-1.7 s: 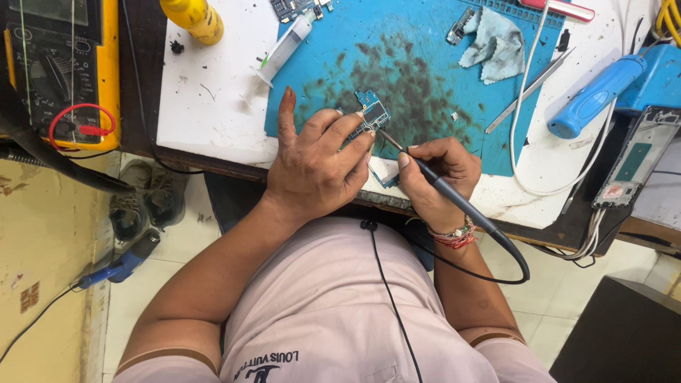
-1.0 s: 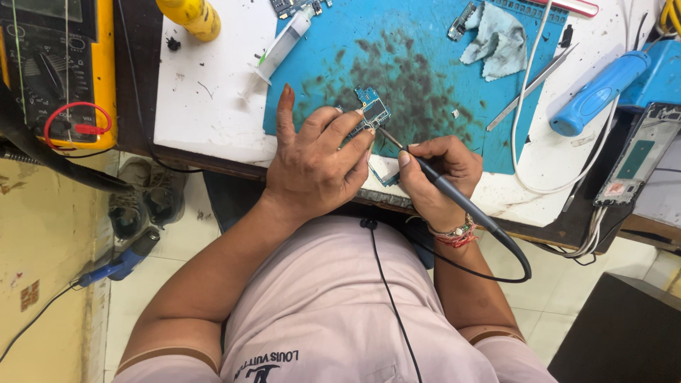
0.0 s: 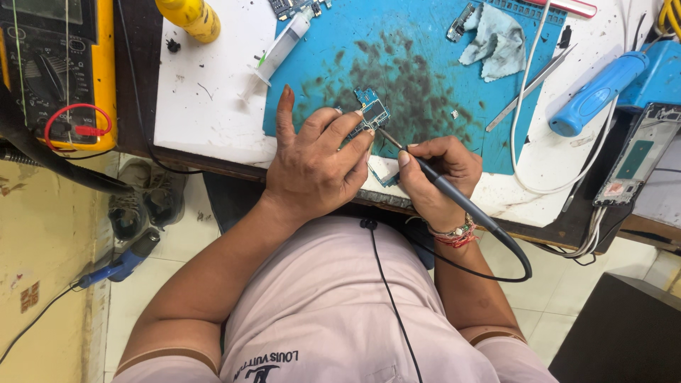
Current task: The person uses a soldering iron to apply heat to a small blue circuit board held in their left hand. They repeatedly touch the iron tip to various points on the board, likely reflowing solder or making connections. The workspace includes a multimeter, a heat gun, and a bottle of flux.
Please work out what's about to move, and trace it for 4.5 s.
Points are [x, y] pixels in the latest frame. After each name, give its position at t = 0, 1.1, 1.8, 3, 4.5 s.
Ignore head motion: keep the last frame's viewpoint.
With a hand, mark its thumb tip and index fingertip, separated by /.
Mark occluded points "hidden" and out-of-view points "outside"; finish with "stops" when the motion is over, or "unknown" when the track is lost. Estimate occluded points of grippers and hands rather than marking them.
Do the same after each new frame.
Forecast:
soldering iron: [447, 188] [479, 167] [490, 170] [448, 178] [448, 179]
small blue circuit board: [371, 113] [374, 97] [371, 96] [369, 101] [368, 101]
left hand: [368, 154]/[367, 134] [386, 170]/[365, 115] [385, 171]/[363, 123] stops
right hand: [404, 153]/[416, 153] [441, 124]/[449, 125] [438, 136]/[446, 146] [403, 138]/[413, 139] [402, 138]/[413, 139]

